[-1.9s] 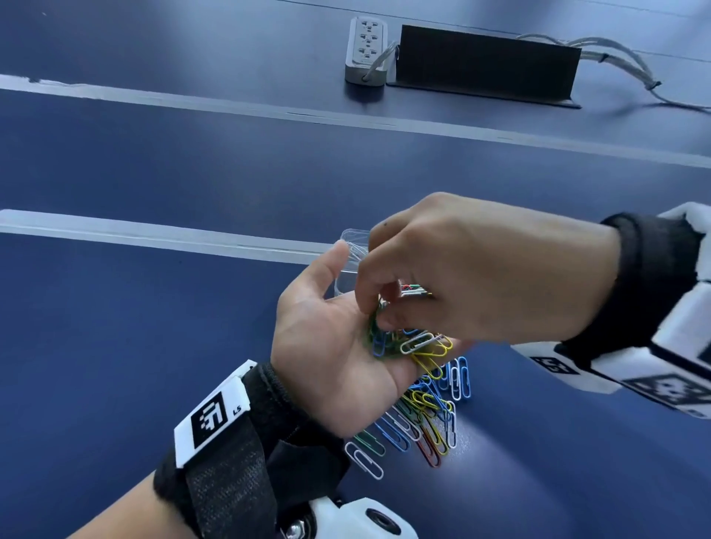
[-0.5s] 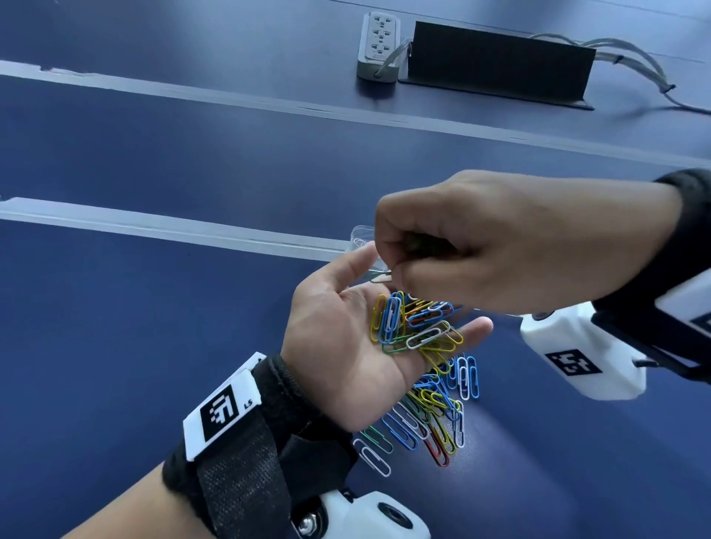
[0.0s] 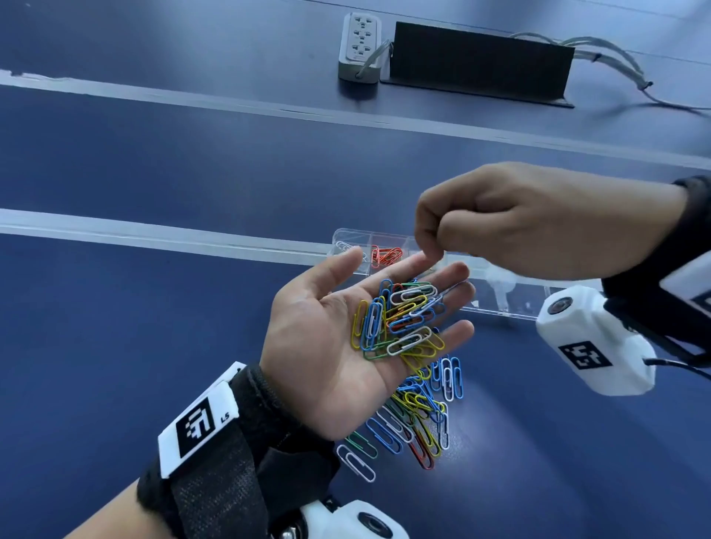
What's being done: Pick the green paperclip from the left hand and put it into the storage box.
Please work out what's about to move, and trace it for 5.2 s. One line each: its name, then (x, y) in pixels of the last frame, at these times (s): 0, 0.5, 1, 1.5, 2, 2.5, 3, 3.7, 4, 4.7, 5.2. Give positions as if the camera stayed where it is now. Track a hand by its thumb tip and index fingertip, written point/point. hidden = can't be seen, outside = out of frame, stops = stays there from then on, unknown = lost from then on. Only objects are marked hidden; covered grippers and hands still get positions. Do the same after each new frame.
handful of mixed-color paperclips: (398, 322) (396, 324) (397, 328) (398, 329) (417, 350) (415, 355) (404, 330) (391, 333) (395, 334) stops
left hand: (366, 253)/(445, 256) (363, 254)/(445, 259) (369, 259)/(447, 265) (381, 266)/(452, 265) (407, 286)/(472, 294) (396, 276)/(468, 299) (360, 253)/(447, 270) (357, 257)/(427, 264) (370, 266)/(428, 272) (361, 251)/(454, 269) (363, 251)/(451, 272)
right hand: (431, 233)/(428, 266) (403, 288)/(408, 292) (402, 290)/(406, 297) (416, 255)/(431, 274) (418, 232)/(386, 244) (379, 259)/(346, 266) (420, 265)/(393, 284) (399, 333)/(387, 339) (382, 320)/(375, 325) (384, 302)/(372, 298) (384, 305)/(397, 295)

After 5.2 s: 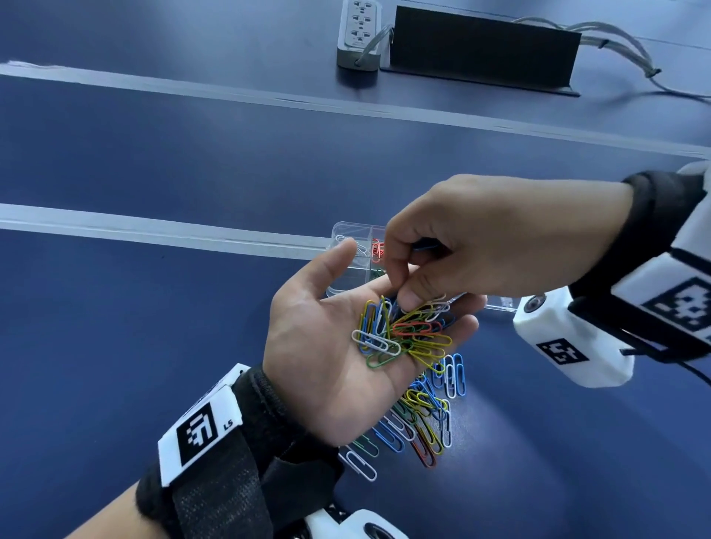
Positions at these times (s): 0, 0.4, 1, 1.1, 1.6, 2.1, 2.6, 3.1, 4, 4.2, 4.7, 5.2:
blue paperclip: hidden hidden hidden hidden hidden (392, 250) (367, 265) (341, 279) stops
left hand: (363, 245)/(455, 266) (368, 252)/(458, 267) (365, 250)/(458, 268) (364, 248)/(457, 270) (375, 253)/(460, 270) (384, 264)/(469, 289) (374, 257)/(468, 287) (355, 244)/(445, 264) (359, 245)/(443, 259) (362, 246)/(444, 258) (360, 248)/(442, 258) (376, 257)/(442, 261)
right hand: (385, 301)/(398, 291) (411, 256)/(418, 256) (385, 248)/(466, 255) (394, 254)/(443, 264) (404, 281)/(421, 285) (386, 232)/(403, 247) (345, 237)/(316, 249) (437, 252)/(415, 284) (436, 207)/(426, 223) (366, 301)/(354, 306) (363, 306)/(382, 298) (368, 286)/(385, 281)

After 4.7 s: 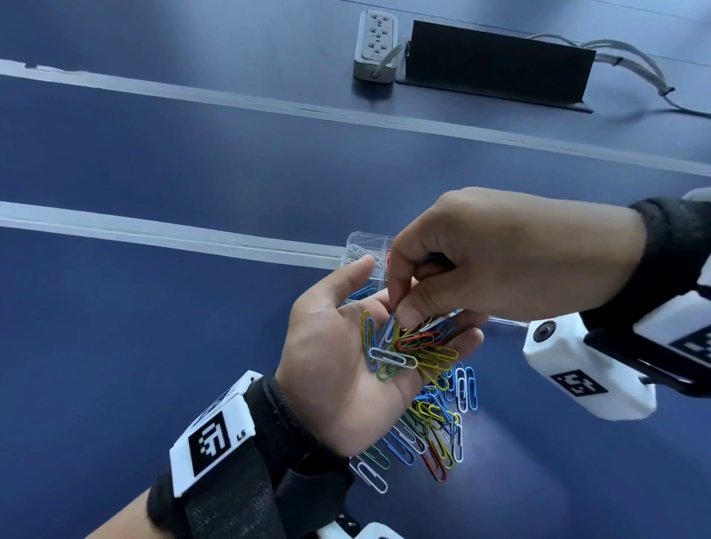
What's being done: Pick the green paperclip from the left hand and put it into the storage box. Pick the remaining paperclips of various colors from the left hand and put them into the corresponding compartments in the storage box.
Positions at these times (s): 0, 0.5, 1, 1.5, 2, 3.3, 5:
handful of mixed-color paperclips: (407, 345) (408, 343) (407, 346) (407, 342) (403, 343) (426, 365) (409, 368)
blue paperclip: (388, 330) (390, 321) (391, 313) (393, 305) (394, 293) (370, 260) hidden
left hand: (377, 260)/(457, 272) (392, 270)/(458, 276) (383, 267)/(461, 273) (377, 260)/(460, 270) (388, 268)/(437, 269) (427, 301)/(485, 302) (409, 305)/(474, 321)
right hand: (379, 318)/(399, 311) (388, 300)/(402, 295) (378, 316)/(392, 312) (400, 295)/(407, 299) (388, 290)/(351, 300) (379, 247)/(386, 257) (452, 402)/(451, 413)

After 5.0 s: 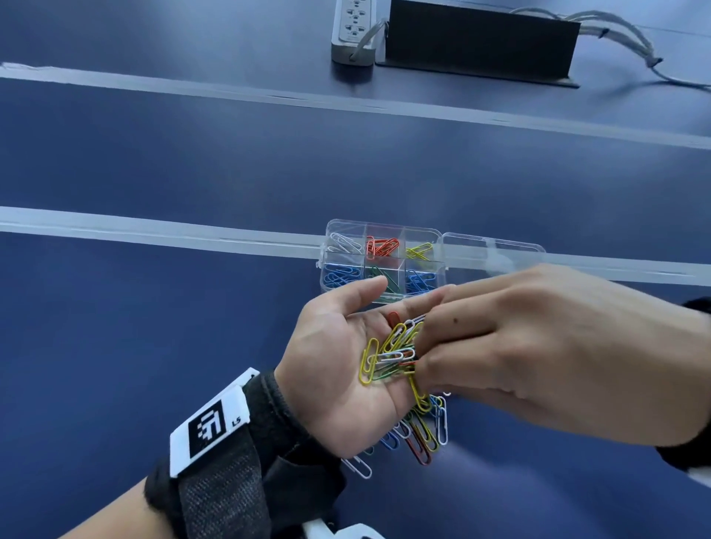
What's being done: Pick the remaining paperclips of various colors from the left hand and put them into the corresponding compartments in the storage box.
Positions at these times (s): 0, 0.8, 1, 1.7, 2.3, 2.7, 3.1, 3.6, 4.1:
handful of mixed-color paperclips: (393, 353) (404, 346) (404, 343) (394, 341) (402, 340) (402, 342) (400, 343) (404, 339) (396, 343)
yellow paperclip: hidden (442, 360) (440, 357) (428, 276) (420, 219) (420, 250) hidden hidden hidden
white paperclip: hidden hidden hidden hidden hidden (421, 326) (421, 326) (423, 286) hidden
left hand: (391, 291)/(457, 304) (400, 296)/(457, 300) (399, 290)/(450, 302) (390, 295)/(435, 292) (407, 288)/(465, 289) (408, 290)/(466, 290) (394, 280)/(465, 289) (389, 277)/(461, 288) (383, 277)/(444, 285)
right hand: (431, 385)/(430, 396) (434, 341)/(410, 334) (443, 321)/(418, 331) (438, 346)/(426, 356) (437, 213)/(412, 216) (444, 218)/(418, 223) (441, 332)/(425, 338) (445, 298)/(414, 290) (409, 325)/(405, 330)

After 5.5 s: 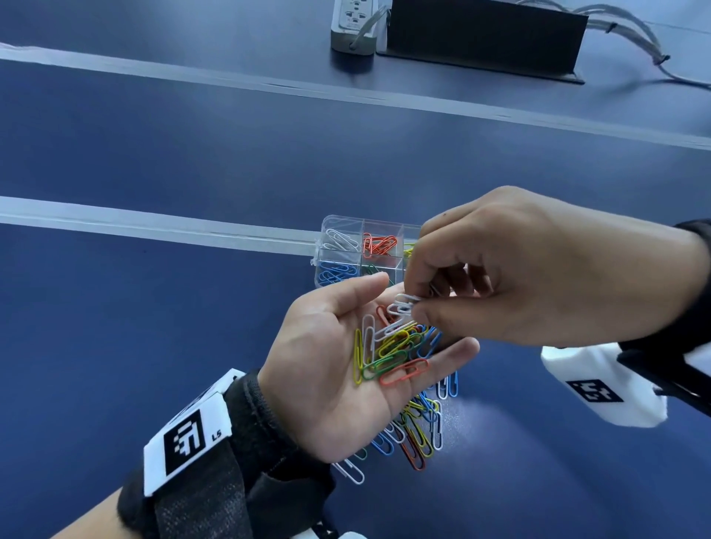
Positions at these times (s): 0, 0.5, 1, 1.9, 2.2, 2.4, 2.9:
handful of mixed-color paperclips: (393, 345) (400, 353) (397, 352) (382, 336) (382, 336) (381, 337) (388, 350)
white paperclip: (407, 301) (413, 224) (347, 220) hidden hidden hidden hidden
blue paperclip: (429, 341) (432, 345) (430, 342) (427, 321) (423, 321) (421, 321) (444, 314)
green paperclip: (386, 363) (387, 369) (385, 368) (375, 353) (376, 352) (377, 353) (386, 361)
small bunch of yellow paperclips: (398, 339) (403, 343) (402, 340) (389, 325) (388, 326) (388, 327) (398, 340)
left hand: (390, 277)/(463, 283) (395, 283)/(460, 291) (386, 288)/(442, 292) (379, 276)/(449, 276) (373, 282)/(439, 279) (376, 278)/(446, 267) (397, 289)/(466, 280)
right hand: (419, 316)/(423, 323) (432, 244)/(433, 244) (356, 203)/(350, 208) (435, 340)/(405, 320) (425, 336)/(387, 312) (422, 343)/(412, 326) (463, 329)/(474, 322)

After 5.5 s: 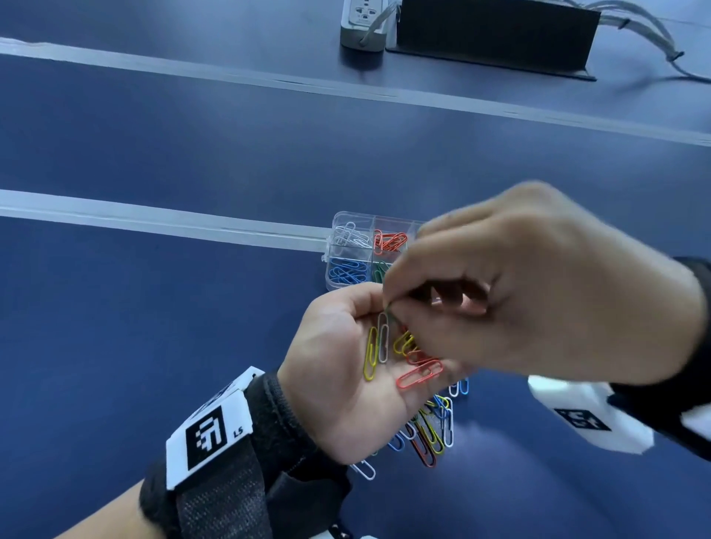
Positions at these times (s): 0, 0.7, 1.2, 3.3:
handful of mixed-color paperclips: (401, 351) (399, 346) (392, 337) (407, 339)
green paperclip: (386, 315) (384, 271) hidden hidden
small bunch of yellow paperclips: (404, 343) (409, 342) (400, 338) (421, 187)
left hand: (414, 293)/(455, 283) (406, 291)/(459, 293) (380, 270)/(420, 279) (404, 287)/(468, 274)
right hand: (396, 307)/(388, 318) (388, 247)/(363, 256) (424, 345)/(412, 347) (424, 200)/(421, 204)

